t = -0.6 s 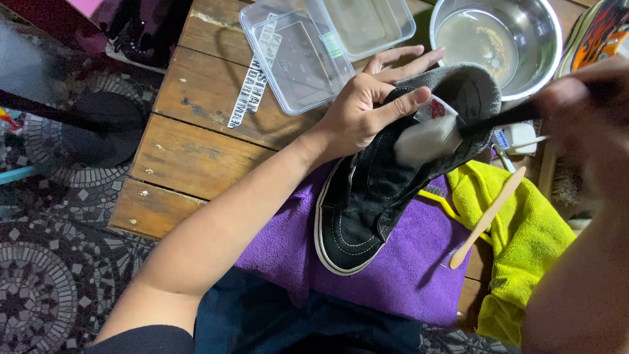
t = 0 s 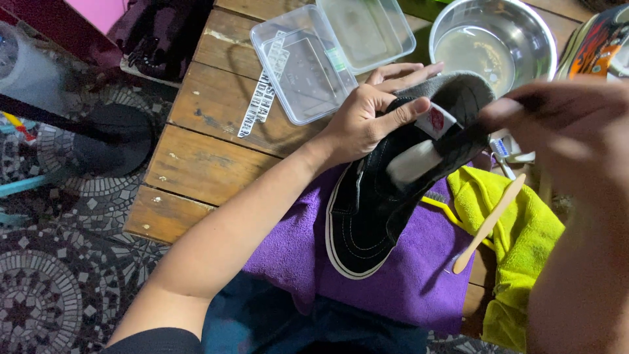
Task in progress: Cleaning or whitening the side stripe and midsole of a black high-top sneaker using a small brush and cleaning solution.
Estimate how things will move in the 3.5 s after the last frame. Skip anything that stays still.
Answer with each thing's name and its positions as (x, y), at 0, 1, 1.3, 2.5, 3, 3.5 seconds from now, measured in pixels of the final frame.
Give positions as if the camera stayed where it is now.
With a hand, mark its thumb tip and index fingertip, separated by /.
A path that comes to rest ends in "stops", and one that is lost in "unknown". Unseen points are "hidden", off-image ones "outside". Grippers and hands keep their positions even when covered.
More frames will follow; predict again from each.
black-handled brush with white head: (462, 140) (506, 99) (484, 122) (457, 155) (447, 162) (411, 194)
left hand: (426, 107)/(390, 141) (415, 89)/(447, 70) (409, 86)/(447, 71) (398, 89)/(410, 110) (404, 86)/(438, 88) (408, 89)/(439, 90)
right hand: (490, 110)/(490, 115) (608, 52)/(583, 66) (530, 67)/(535, 82) (502, 111)/(503, 120) (499, 128)/(498, 135) (438, 159)/(429, 157)

